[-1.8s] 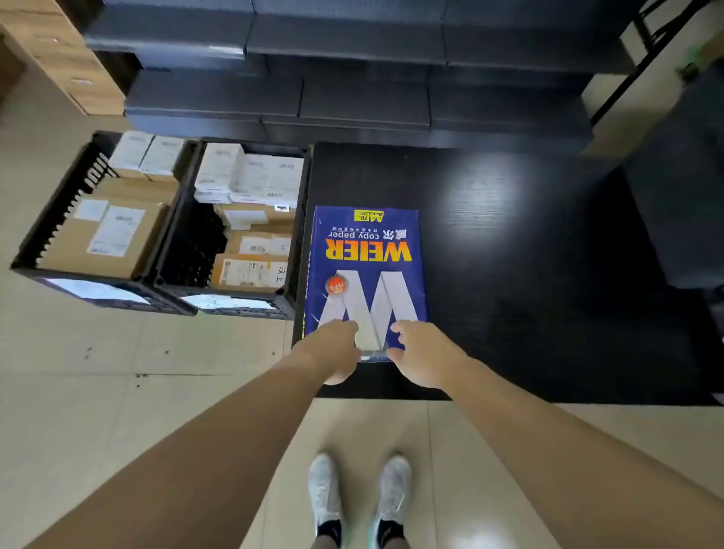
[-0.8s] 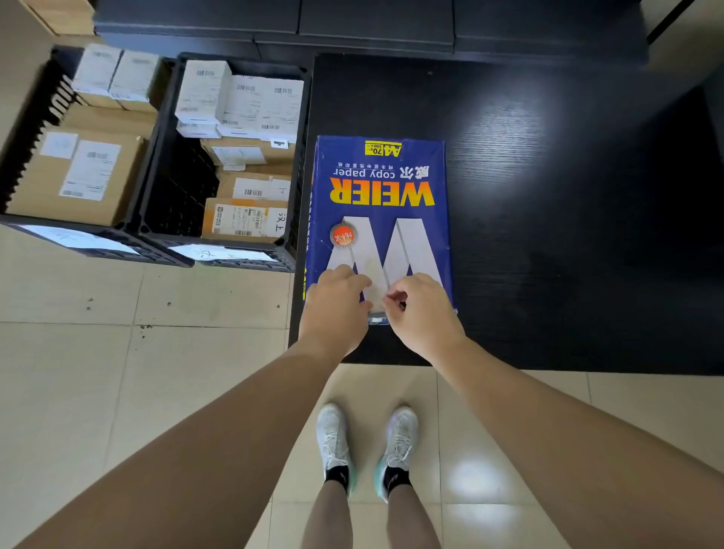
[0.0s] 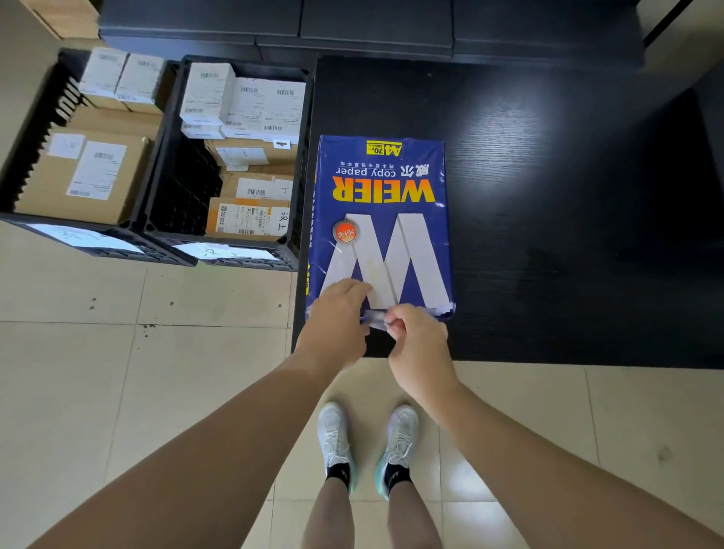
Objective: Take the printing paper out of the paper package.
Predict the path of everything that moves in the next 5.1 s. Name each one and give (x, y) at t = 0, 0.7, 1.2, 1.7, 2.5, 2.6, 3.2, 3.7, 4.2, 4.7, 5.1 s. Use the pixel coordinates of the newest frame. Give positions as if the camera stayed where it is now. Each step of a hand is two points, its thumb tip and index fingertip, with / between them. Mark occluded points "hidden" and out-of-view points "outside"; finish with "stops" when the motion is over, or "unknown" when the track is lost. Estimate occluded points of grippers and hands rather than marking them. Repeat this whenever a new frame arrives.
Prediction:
stack of white printing paper: hidden hidden (409, 324) (411, 313) (409, 312) (410, 312) (403, 311) (399, 324) (384, 342) (380, 352) (390, 361)
left hand: (363, 324)/(369, 293) (375, 333)/(368, 332) (378, 338)/(368, 321) (381, 335)/(374, 294) (384, 314)/(374, 295) (378, 303)/(374, 295) (373, 293)/(378, 295) (375, 306)/(375, 299) (329, 339)/(314, 351) (346, 339)/(340, 344) (350, 365)/(348, 361)
right hand: (399, 336)/(385, 321) (399, 335)/(402, 330) (433, 327)/(435, 326) (459, 305)/(450, 316) (455, 306)/(452, 312) (454, 307)/(452, 312) (453, 318)/(450, 323) (447, 319)/(445, 328) (442, 336)/(435, 340) (424, 335)/(416, 336) (433, 363)/(430, 354)

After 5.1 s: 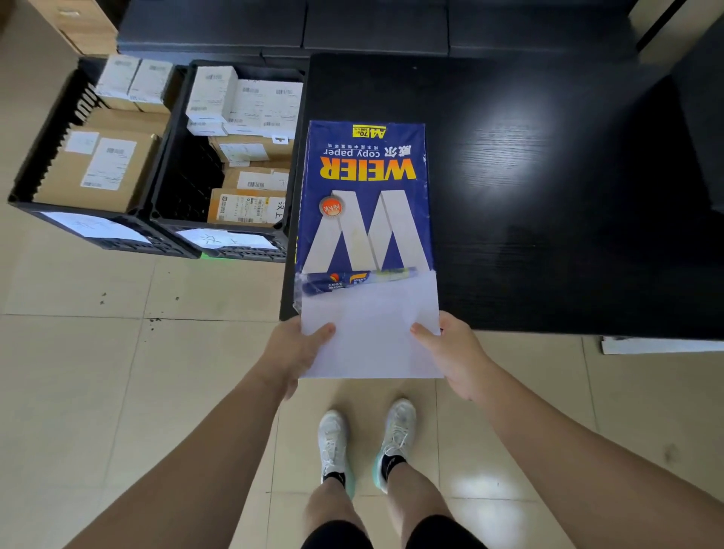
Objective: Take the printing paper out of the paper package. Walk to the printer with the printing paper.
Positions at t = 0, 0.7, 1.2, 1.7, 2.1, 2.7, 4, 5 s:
stack of white printing paper: (371, 326) (361, 392) (460, 448) outside outside hidden outside outside
left hand: (332, 328)/(331, 324) (317, 437)/(313, 421) (380, 498)/(381, 474) outside outside unknown
right hand: (412, 327)/(410, 320) (415, 434)/(409, 425) (525, 533)/(521, 515) outside outside unknown

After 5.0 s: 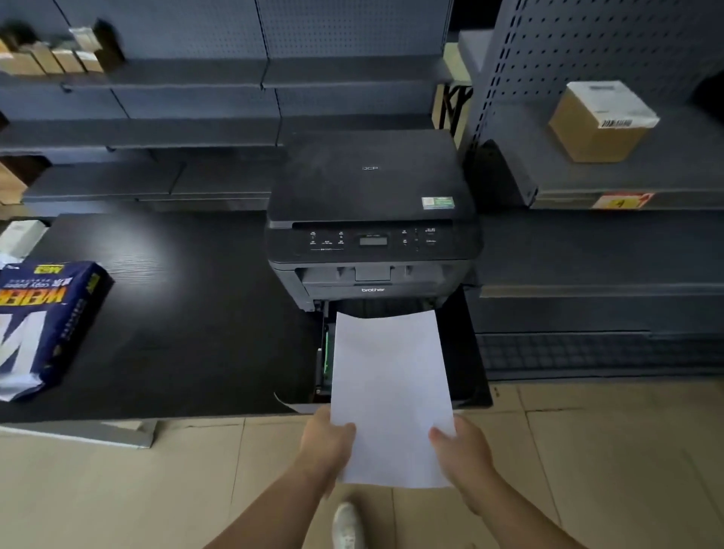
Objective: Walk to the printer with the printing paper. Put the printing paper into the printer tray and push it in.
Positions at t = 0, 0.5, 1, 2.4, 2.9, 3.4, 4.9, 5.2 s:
stack of white printing paper: (390, 396) (383, 350) (382, 333) (375, 319) stops
left hand: (349, 430)/(355, 417) (346, 394)/(348, 386) (345, 371)/(347, 366) (348, 347)/(335, 334) (329, 357)/(323, 338) (328, 357)/(323, 351) (324, 365)/(324, 372) (339, 366)/(317, 350)
right hand: (436, 432)/(430, 427) (424, 392)/(419, 390) (420, 367)/(417, 366) (408, 346)/(413, 339) (428, 351)/(432, 348) (432, 357)/(435, 367) (427, 357)/(429, 364) (415, 359)/(436, 350)

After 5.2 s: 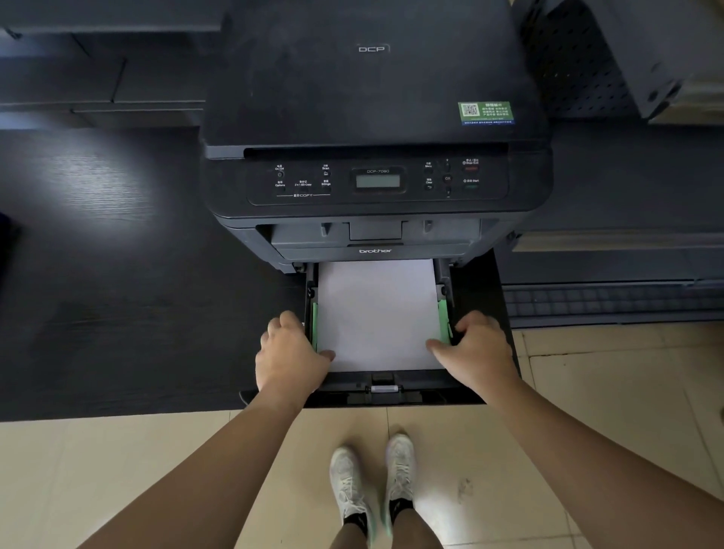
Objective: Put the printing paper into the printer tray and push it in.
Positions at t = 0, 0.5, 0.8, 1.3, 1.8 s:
black printer paper tray: (379, 338) (379, 338) (379, 338) (379, 338) (380, 315)
left hand: (329, 352)/(300, 331) (327, 347)/(306, 337) (322, 346)/(308, 341) (301, 430)/(242, 378) (303, 371)/(255, 348)
right hand: (431, 342)/(458, 328) (438, 342)/(454, 333) (442, 339)/(450, 346) (476, 425)/(514, 370) (469, 369)/(473, 354)

